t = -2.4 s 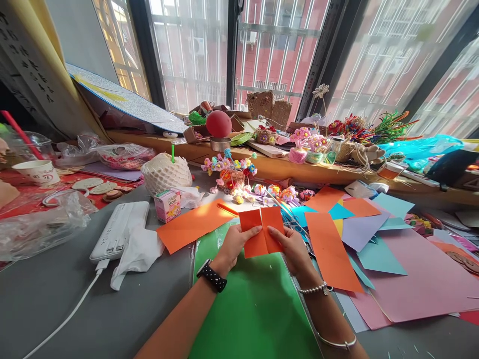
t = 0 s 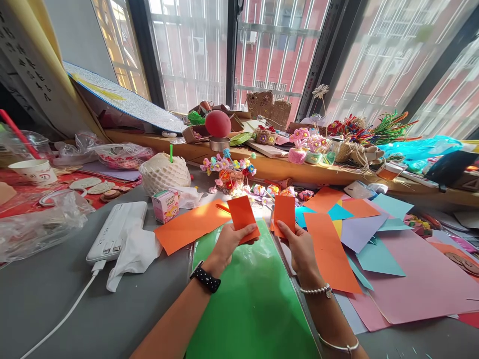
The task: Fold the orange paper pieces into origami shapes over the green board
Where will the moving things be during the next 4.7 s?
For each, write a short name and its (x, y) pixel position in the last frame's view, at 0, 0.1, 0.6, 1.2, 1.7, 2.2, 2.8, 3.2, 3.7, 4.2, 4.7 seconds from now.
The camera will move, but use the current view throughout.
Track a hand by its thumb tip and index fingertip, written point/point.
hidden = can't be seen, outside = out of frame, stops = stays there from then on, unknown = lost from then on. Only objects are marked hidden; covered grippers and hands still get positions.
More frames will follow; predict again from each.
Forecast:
small orange paper piece: (284, 215) (289, 214) (270, 220) (266, 233) (264, 236) (265, 238) (261, 245) (260, 240) (258, 243) (265, 242) (267, 244)
small orange paper piece: (243, 218) (242, 217) (245, 240) stops
left hand: (260, 226)/(258, 230) (257, 224)/(255, 227) (250, 218)/(247, 212) (262, 227)/(262, 231) (261, 224)/(267, 235) (260, 224)/(262, 233) (263, 230)/(261, 229) (259, 225)/(257, 230) (260, 225)/(257, 230) (263, 230)/(264, 235) (266, 236)/(265, 237)
right hand: (279, 223)/(275, 222) (281, 221)/(279, 220) (271, 226)/(264, 225) (274, 224)/(264, 226) (262, 231)/(259, 232) (258, 233)/(257, 233) (252, 241)/(257, 250) (260, 233)/(257, 241) (261, 231)/(260, 244) (266, 227)/(267, 244) (269, 226)/(265, 231)

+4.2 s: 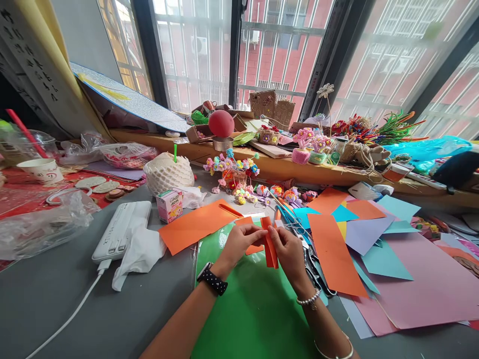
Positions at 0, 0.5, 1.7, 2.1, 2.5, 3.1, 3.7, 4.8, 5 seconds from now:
small orange paper piece: (269, 242) (272, 245) (273, 250) (273, 254) (273, 254) (273, 254) (264, 236) (272, 251) (272, 251)
left hand: (268, 230)/(268, 235) (271, 237)/(269, 237) (274, 238)/(272, 237) (277, 244)/(271, 248) (277, 244)/(272, 249) (276, 241)/(272, 248) (266, 228)/(263, 232) (273, 243)/(269, 247) (274, 243)/(270, 247)
right hand: (271, 228)/(271, 245) (274, 226)/(269, 231) (273, 227)/(270, 235) (268, 230)/(268, 235) (272, 227)/(270, 236) (271, 228)/(272, 236) (268, 235)/(266, 242) (270, 232)/(267, 236) (270, 232)/(267, 236)

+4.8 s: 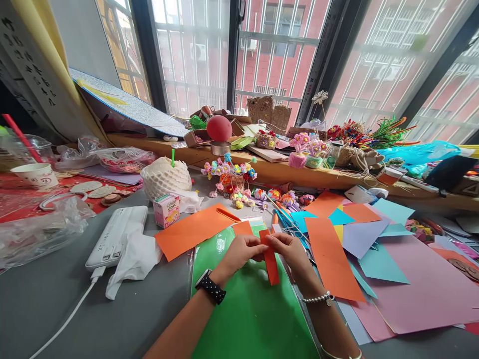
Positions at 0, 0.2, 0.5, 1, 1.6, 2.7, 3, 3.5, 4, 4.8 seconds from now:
small orange paper piece: (269, 257) (270, 257) (270, 258) (264, 245) (259, 236) (247, 231) (252, 234) (257, 239) stops
left hand: (271, 249)/(267, 254) (271, 249)/(268, 253) (272, 250)/(269, 252) (265, 237)/(264, 241) (260, 230)/(257, 235) (252, 225)/(251, 224) (258, 230)/(258, 228) (261, 238)/(264, 238) (261, 238)/(262, 239) (258, 237)/(260, 240)

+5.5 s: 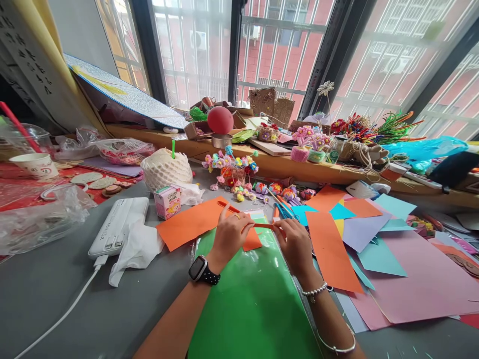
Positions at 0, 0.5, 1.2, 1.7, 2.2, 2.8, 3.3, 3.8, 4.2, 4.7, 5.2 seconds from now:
left hand: (252, 223)/(254, 225) (260, 229)/(260, 233) (258, 229)/(259, 232) (253, 225)/(255, 228) (258, 229)/(259, 233) (251, 224)/(251, 227) (256, 227)/(257, 230) (257, 229)/(259, 231) (249, 222)/(249, 225) stops
right hand: (276, 227)/(272, 227) (265, 231)/(264, 234) (264, 231)/(262, 232) (267, 229)/(266, 233) (264, 232)/(261, 234) (286, 223)/(282, 223) (268, 229)/(267, 232) (264, 230)/(264, 234) (287, 224)/(284, 227) (271, 228)/(269, 231) (277, 225)/(274, 227)

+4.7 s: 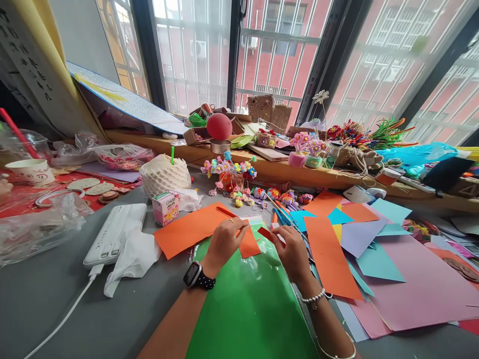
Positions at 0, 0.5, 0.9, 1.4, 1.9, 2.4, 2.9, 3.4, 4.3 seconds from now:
small orange paper piece: (268, 235) (263, 231) (266, 236) (265, 230) (260, 232) (257, 222) (261, 231) (263, 243) (266, 250)
left hand: (248, 226)/(250, 227) (251, 226)/(253, 228) (255, 232)/(259, 232) (254, 228)/(257, 229) (255, 225)/(255, 228) (246, 217)/(246, 219) (262, 236)/(265, 223) (271, 241)/(270, 229) (265, 233)/(265, 235)
right hand: (270, 233)/(269, 236) (276, 230)/(274, 233) (273, 231)/(271, 227) (275, 231)/(272, 231) (273, 231)/(271, 233) (281, 224)/(275, 228) (270, 230)/(268, 236) (270, 231)/(270, 230) (273, 231)/(271, 224)

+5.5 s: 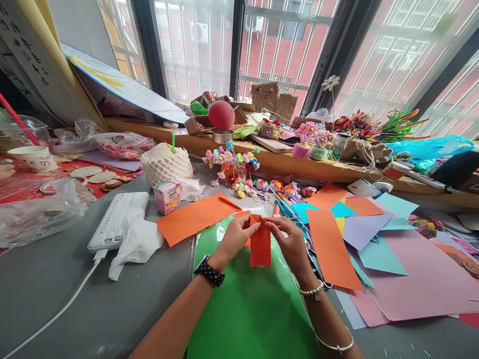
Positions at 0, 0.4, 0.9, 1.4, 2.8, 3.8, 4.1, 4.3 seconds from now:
small orange paper piece: (260, 242) (257, 249) (256, 249) (256, 248) (255, 250) (253, 244) (251, 243) (251, 247)
left hand: (262, 224)/(262, 227) (265, 232)/(259, 226) (267, 235)/(257, 220) (267, 234)/(257, 219) (266, 235)/(259, 223) (263, 229)/(256, 219) (261, 226)/(253, 217) (264, 233)/(258, 222)
right hand: (269, 225)/(263, 220) (268, 227)/(266, 230) (267, 230)/(266, 232) (268, 230)/(268, 233) (269, 224)/(271, 235) (266, 226)/(269, 238) (266, 225)/(270, 241) (268, 227)/(269, 232)

